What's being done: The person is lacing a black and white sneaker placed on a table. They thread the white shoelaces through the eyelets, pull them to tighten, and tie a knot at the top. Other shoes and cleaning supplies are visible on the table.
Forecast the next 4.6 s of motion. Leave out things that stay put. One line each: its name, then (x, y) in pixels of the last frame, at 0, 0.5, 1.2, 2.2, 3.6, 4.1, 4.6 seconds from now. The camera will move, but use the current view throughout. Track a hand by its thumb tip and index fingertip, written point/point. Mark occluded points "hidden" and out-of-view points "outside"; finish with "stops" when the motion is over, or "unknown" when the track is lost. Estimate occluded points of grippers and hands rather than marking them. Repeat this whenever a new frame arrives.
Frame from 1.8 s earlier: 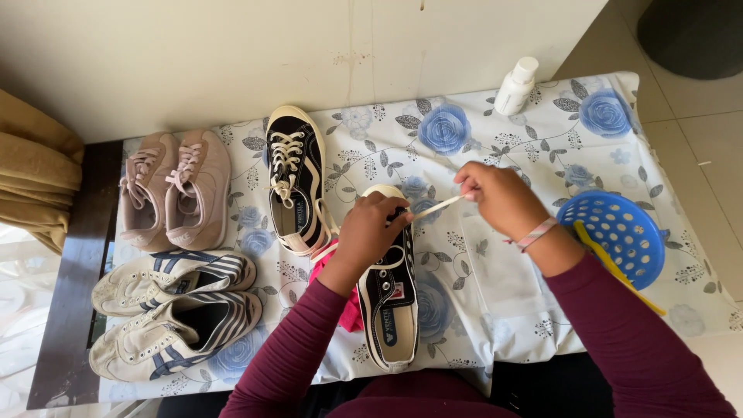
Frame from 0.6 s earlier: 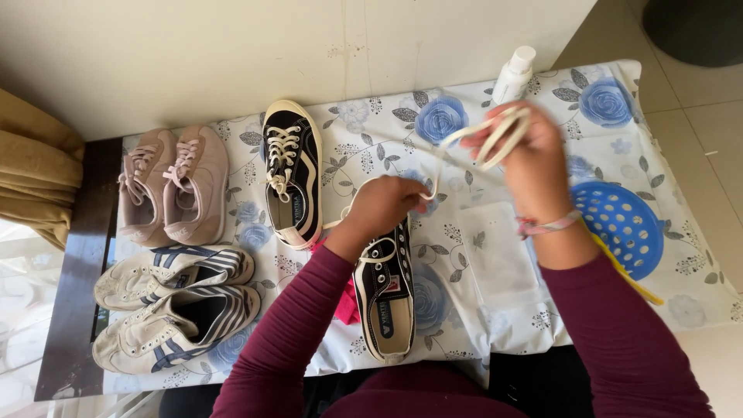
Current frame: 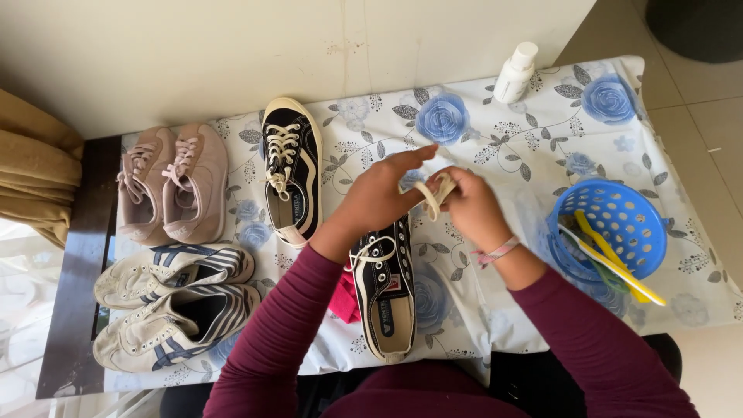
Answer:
white shoelace: (434, 195) (434, 194) (399, 225) (398, 233) (380, 239) (372, 219) (372, 176)
black and white sneaker: (383, 273) (382, 272) (380, 268) (379, 266) (367, 290) stops
left hand: (429, 189)/(437, 150) (404, 202)/(418, 198) (381, 213)/(381, 214) (386, 217)/(384, 212) (355, 197)/(356, 217) (353, 164)/(369, 187) (362, 65)/(391, 83)
right hand: (438, 177)/(428, 179) (456, 176)/(439, 174) (401, 204)/(404, 205) (404, 213)/(409, 214) (406, 203)/(410, 213) (395, 183)/(396, 199) (384, 130)/(369, 126)

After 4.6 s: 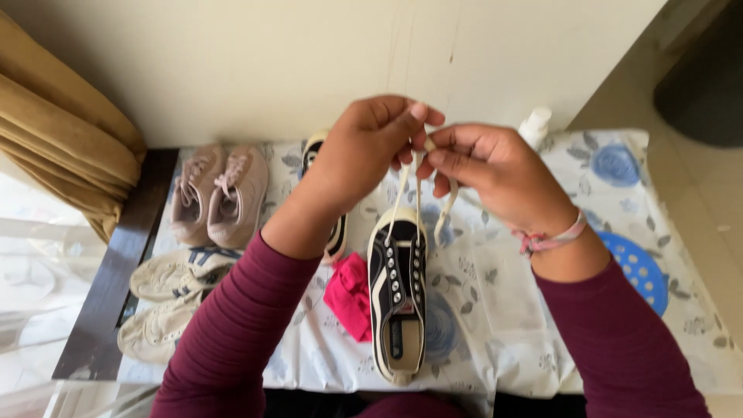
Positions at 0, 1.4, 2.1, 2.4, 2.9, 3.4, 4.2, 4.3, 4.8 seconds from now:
white shoelace: (416, 192) (428, 121) (444, 36) (439, 29) outside outside outside hidden hidden
left hand: (422, 109)/(439, 125) outside outside outside unknown
right hand: (430, 157)/(417, 154) (458, 52)/(448, 26) outside outside outside unknown

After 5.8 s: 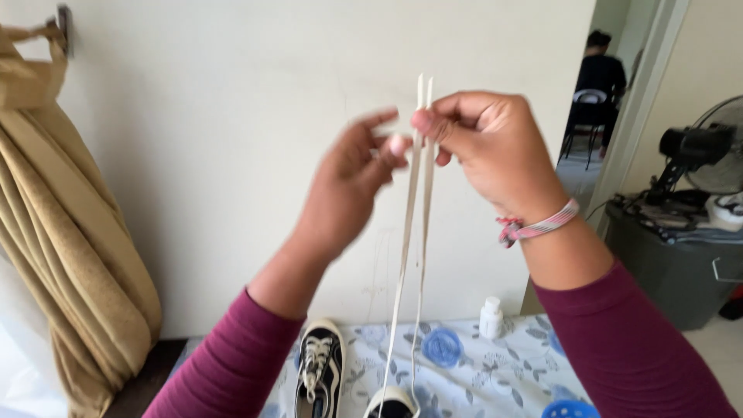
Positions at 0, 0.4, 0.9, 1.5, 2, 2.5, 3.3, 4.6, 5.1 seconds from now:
white shoelace: (414, 221) (406, 300) (400, 413) (396, 415) (387, 416) (388, 416) (376, 416) outside outside
black and white sneaker: (391, 405) (391, 405) outside outside outside outside outside outside outside
left hand: (407, 156)/(399, 121) (413, 355)/(431, 358) outside outside outside outside (338, 414)/(339, 411) (339, 401)/(341, 407) outside
right hand: (411, 109)/(416, 125) (397, 228)/(402, 238) (387, 374)/(390, 379) (399, 390)/(401, 392) outside outside outside/(392, 416) outside outside

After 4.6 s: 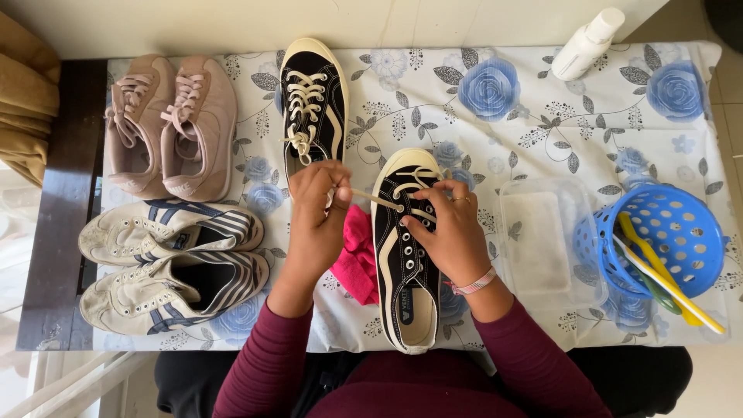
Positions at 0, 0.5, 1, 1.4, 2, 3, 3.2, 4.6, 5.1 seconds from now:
white shoelace: (401, 203) (413, 201) (404, 202) (406, 202) (406, 196) (419, 181) (410, 186) stops
left hand: (348, 185)/(350, 194) (391, 215)/(381, 209) (378, 217)/(365, 202) (359, 213)/(358, 218) (377, 216)/(376, 201) (395, 214)/(383, 199) (394, 217)/(385, 209) (394, 209)/(384, 212) (393, 210)/(383, 213)
right hand: (407, 218)/(421, 199) (405, 219)/(421, 196) (405, 220)/(421, 196) (405, 223)/(421, 197) (417, 210)/(424, 200) (426, 191)/(447, 148) (435, 199)/(431, 172) (414, 207)/(413, 200) (407, 211)/(405, 206)

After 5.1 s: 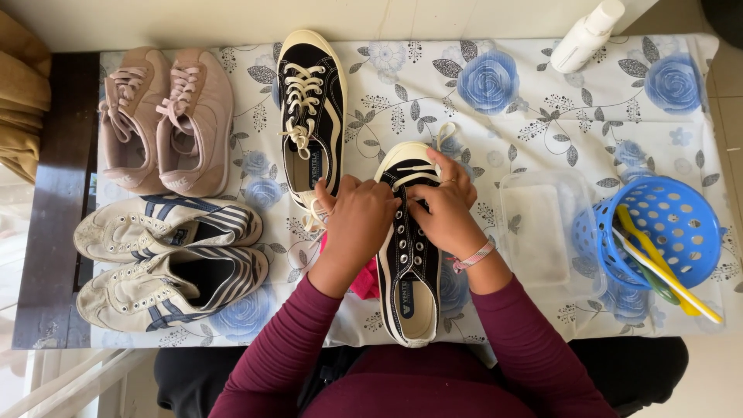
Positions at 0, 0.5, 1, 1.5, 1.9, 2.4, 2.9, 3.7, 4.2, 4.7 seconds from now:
white shoelace: (411, 180) (411, 180) (410, 178) (418, 182) (418, 182) (436, 178) (454, 177) (412, 182) (419, 188) (398, 182)
left hand: (395, 203)/(385, 206) (388, 198)/(380, 214) (392, 200)/(383, 205) (399, 194)/(402, 181) (410, 193)/(408, 187) (424, 187)/(431, 174) (445, 171)/(457, 158) (388, 163)/(382, 181) (402, 172)/(410, 154) (443, 199)/(443, 148)
right hand: (408, 204)/(406, 199) (407, 200)/(410, 200) (415, 202)/(418, 193) (430, 185)/(433, 180) (426, 182)/(433, 181) (443, 181)/(450, 179) (444, 199)/(446, 194) (455, 187)/(438, 169) (460, 187)/(451, 143) (446, 192)/(446, 148)

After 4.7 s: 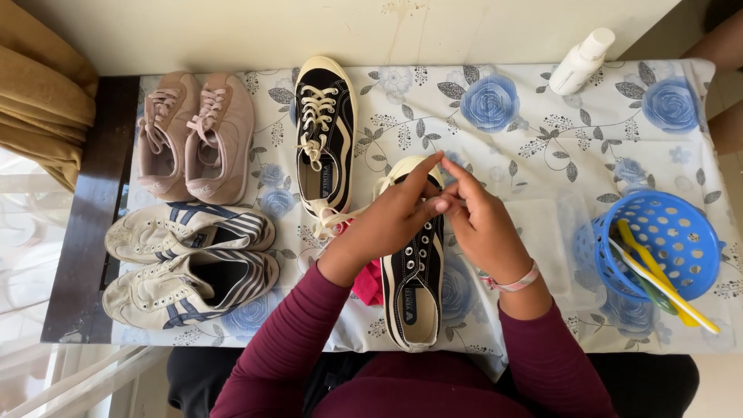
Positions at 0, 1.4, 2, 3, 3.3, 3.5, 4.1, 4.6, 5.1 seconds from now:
white shoelace: (401, 188) (431, 206) (435, 205) (464, 210) (479, 203) (481, 209) (469, 212) (485, 211) (486, 209)
left hand: (441, 204)/(442, 158) (423, 210)/(422, 211) (424, 207)/(422, 209) (456, 207)/(450, 203) (458, 209)/(458, 203) (468, 206)/(466, 205) (449, 218)/(450, 211) (487, 213)/(481, 218) (462, 195)/(465, 188)
right hand: (444, 198)/(444, 158) (445, 225)/(449, 183) (449, 223)/(456, 183) (500, 210)/(492, 190) (521, 205)/(517, 188) (508, 213)/(508, 188) (490, 207)/(481, 202) (470, 214)/(451, 218) (480, 217)/(461, 217)

